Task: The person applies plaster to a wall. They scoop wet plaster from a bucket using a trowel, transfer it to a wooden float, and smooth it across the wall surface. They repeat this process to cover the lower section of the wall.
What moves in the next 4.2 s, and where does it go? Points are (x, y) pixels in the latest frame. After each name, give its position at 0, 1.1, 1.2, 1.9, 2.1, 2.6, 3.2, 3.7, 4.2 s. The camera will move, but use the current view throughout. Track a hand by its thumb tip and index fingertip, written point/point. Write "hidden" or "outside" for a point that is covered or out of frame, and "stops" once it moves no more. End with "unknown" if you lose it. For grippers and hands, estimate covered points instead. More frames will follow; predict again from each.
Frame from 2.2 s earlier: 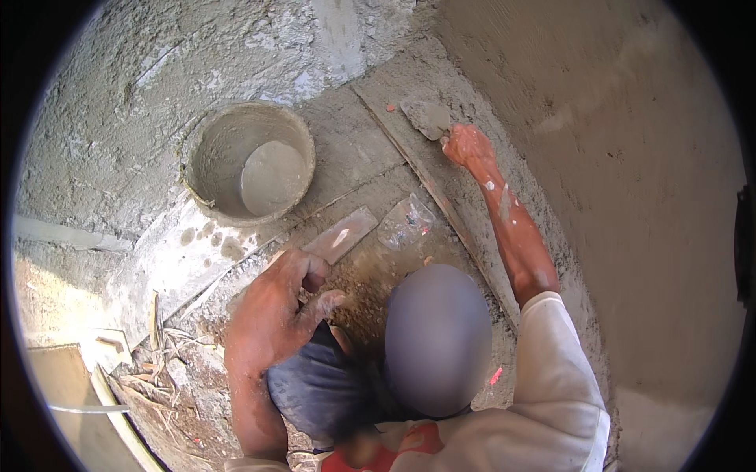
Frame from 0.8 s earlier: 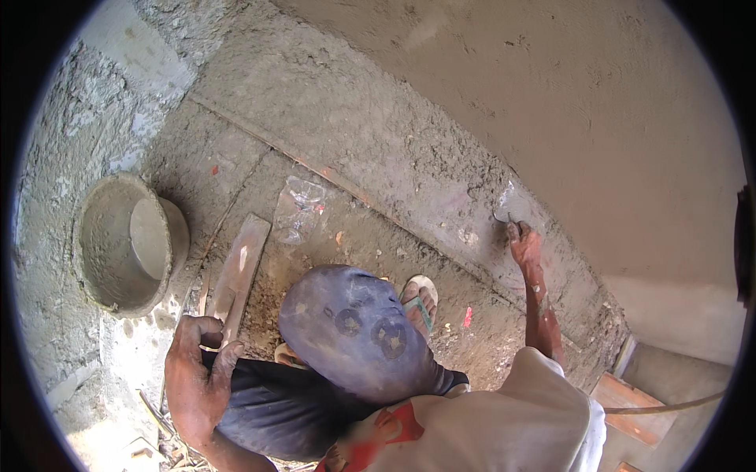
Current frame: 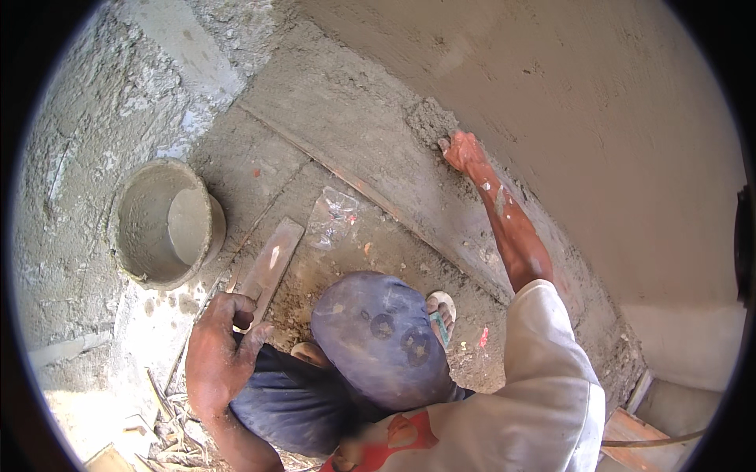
pointed metal trowel with wooden handle: (437, 130) (542, 261) (552, 279) (446, 147) (521, 260) (515, 241) (520, 248) (426, 206) (336, 124)
left hand: (263, 333)/(247, 314) (252, 337)/(243, 320) (254, 338)/(244, 320) (257, 331)/(243, 313) (260, 337)/(241, 318) (258, 350)/(231, 332) (258, 337)/(241, 319) (270, 323)/(255, 306) (280, 325)/(260, 306)
right hand: (443, 143)/(453, 143) (519, 263)/(510, 265) (536, 276)/(527, 277) (437, 179)/(442, 175) (507, 273)/(502, 275) (525, 263)/(530, 267) (540, 256)/(550, 256) (449, 207)/(461, 207) (341, 133)/(363, 130)

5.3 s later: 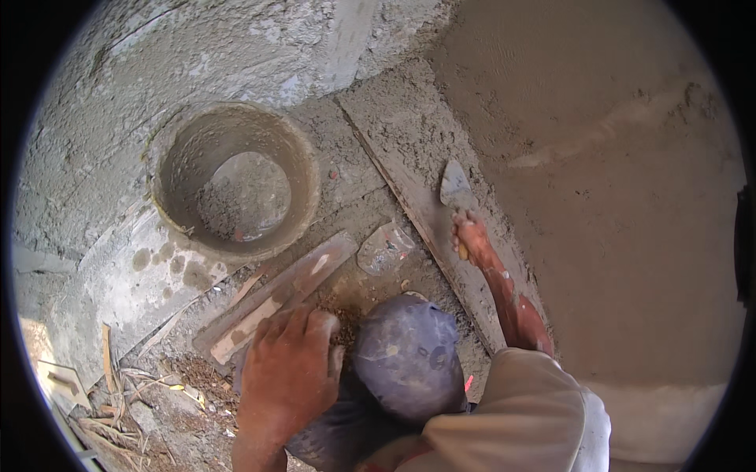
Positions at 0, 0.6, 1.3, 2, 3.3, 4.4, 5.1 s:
pointed metal trowel with wooden handle: (456, 195) (461, 171) (444, 128) (465, 194) (262, 151) (417, 128) (412, 117)
left hand: (333, 350)/(323, 328) (307, 290)/(300, 274) (340, 274)/(332, 267) (319, 291)/(310, 279) (323, 281)/(316, 268) (317, 295)/(307, 286) (306, 292)/(302, 279)
right hand: (452, 214)/(458, 211) (462, 179)/(462, 182) (454, 150)/(453, 144) (466, 222)/(463, 223) (325, 174)/(319, 149) (415, 131)/(416, 131) (403, 121)/(403, 124)

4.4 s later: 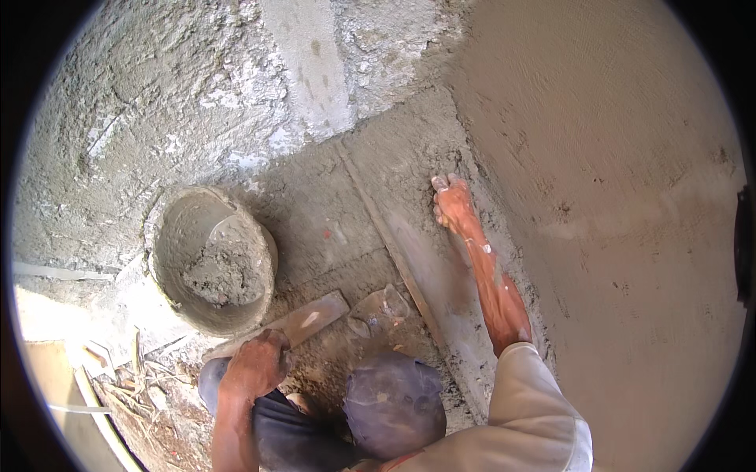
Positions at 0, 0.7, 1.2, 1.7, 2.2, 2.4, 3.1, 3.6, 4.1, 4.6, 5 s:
pointed metal trowel with wooden handle: (442, 172) (435, 160) (448, 179) (449, 210) (289, 228) (215, 274) (498, 295) (419, 207) (421, 166) (296, 179) (431, 231)
left hand: (287, 360)/(283, 348) (282, 352)/(282, 338) (285, 352)/(281, 339) (292, 349)/(286, 339) (305, 348)/(297, 336) (300, 349)/(298, 339) (280, 371)/(275, 351) (280, 370)/(275, 358) (295, 365)/(288, 344) (300, 355)/(294, 341) (282, 369)/(278, 354)
right hand: (437, 178)/(443, 175) (424, 165)/(425, 168) (436, 195)/(438, 197) (447, 243)/(447, 245) (332, 285)/(338, 265) (255, 276)/(253, 298) (485, 322)/(486, 320) (412, 222)/(418, 224) (412, 178)/(420, 178) (319, 234)/(320, 199) (447, 265)/(455, 256)

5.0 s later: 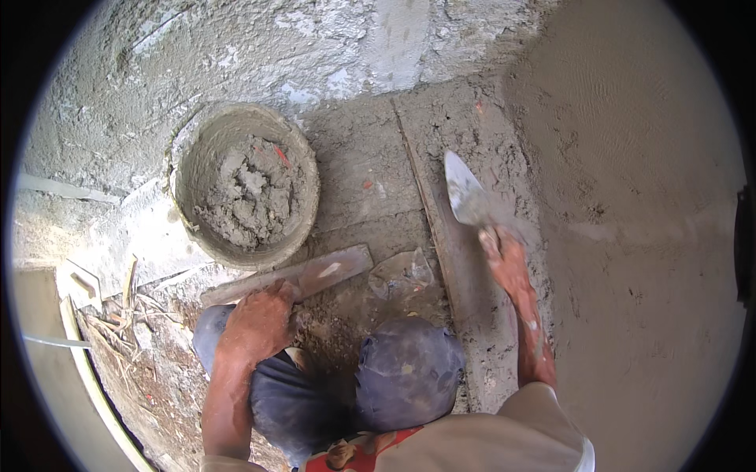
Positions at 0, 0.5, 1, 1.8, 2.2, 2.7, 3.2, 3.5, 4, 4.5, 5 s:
pointed metal trowel with wooden handle: (470, 201) (341, 226) (383, 201) (396, 165) (361, 133) (306, 173) (288, 158) (350, 187) (393, 186) (331, 144) (451, 207)
left hand: (296, 316)/(294, 298) (304, 306)/(302, 292) (295, 308)/(296, 293) (304, 309)/(302, 291) (315, 294)/(309, 276) (294, 196)/(277, 198) (322, 316)/(322, 302) (318, 302)/(325, 282) (314, 298)/(317, 284) (324, 295)/(323, 275) (324, 296)/(330, 276)
right hand: (482, 236)/(488, 231) (350, 230)/(347, 239) (371, 220)/(373, 221) (388, 176)/(398, 179) (378, 174)/(391, 162) (337, 217)/(350, 193) (343, 199)/(348, 176) (361, 218)/(363, 221) (400, 209)/(410, 206) (372, 202)/(381, 182) (466, 225)/(475, 223)

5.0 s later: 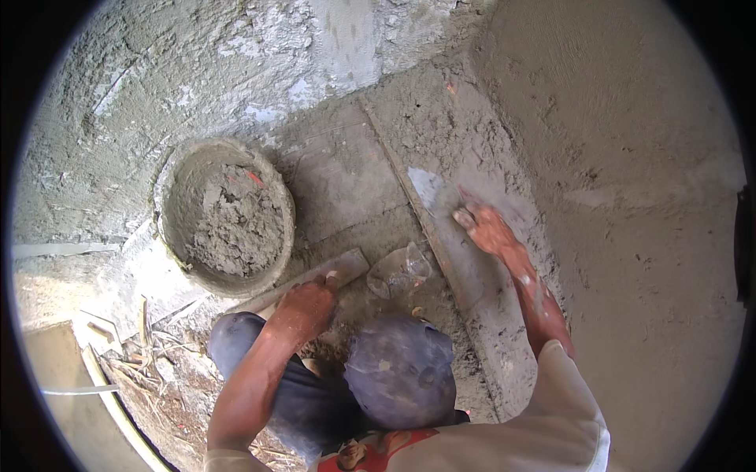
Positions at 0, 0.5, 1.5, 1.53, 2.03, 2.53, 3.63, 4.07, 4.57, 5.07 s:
pointed metal trowel with wooden handle: (439, 196) (413, 121) (435, 171) (429, 160) (429, 112) (443, 98) (438, 119) (459, 111) (415, 161) (466, 129)
left hand: (324, 306)/(328, 285) (331, 305)/(329, 290) (324, 300)/(324, 284) (324, 300)/(324, 283) (312, 322)/(309, 306) (321, 307)/(319, 287) (324, 304)/(322, 284) (316, 303)/(313, 284) (324, 304)/(319, 285) (327, 307)/(319, 287)
right hand: (458, 212)/(468, 208) (421, 131)/(432, 128) (451, 179)/(464, 183) (444, 167)/(458, 173) (432, 119)/(444, 128) (454, 122)/(470, 123) (445, 131)/(437, 146) (460, 117)/(448, 124) (436, 167)/(442, 176) (468, 148)/(480, 152)

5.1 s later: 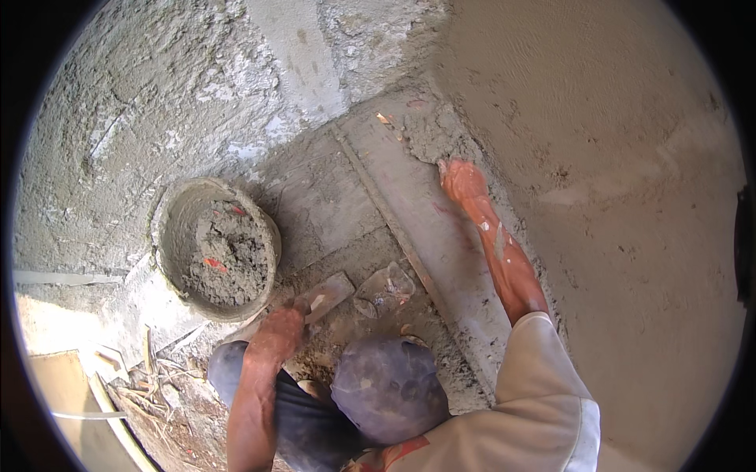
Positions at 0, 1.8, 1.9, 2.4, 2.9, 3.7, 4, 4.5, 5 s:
pointed metal trowel with wooden handle: (437, 146) (454, 141) (454, 140) (410, 138) (352, 160) (393, 146) (470, 212) (496, 204) (329, 189)
left hand: (314, 330)/(305, 311) (306, 330)/(300, 314) (305, 331)/(300, 314) (312, 324)/(306, 307) (295, 337)/(296, 322) (301, 327)/(301, 311) (296, 335)/(295, 322) (293, 339)/(293, 324) (302, 340)/(297, 322)
right hand: (441, 165)/(454, 167) (461, 158)/(475, 164) (463, 158)/(477, 163) (428, 179)/(442, 167) (353, 161)/(340, 174) (397, 158)/(391, 166) (466, 228)/(457, 237) (502, 223)/(514, 222) (369, 236)/(377, 217)

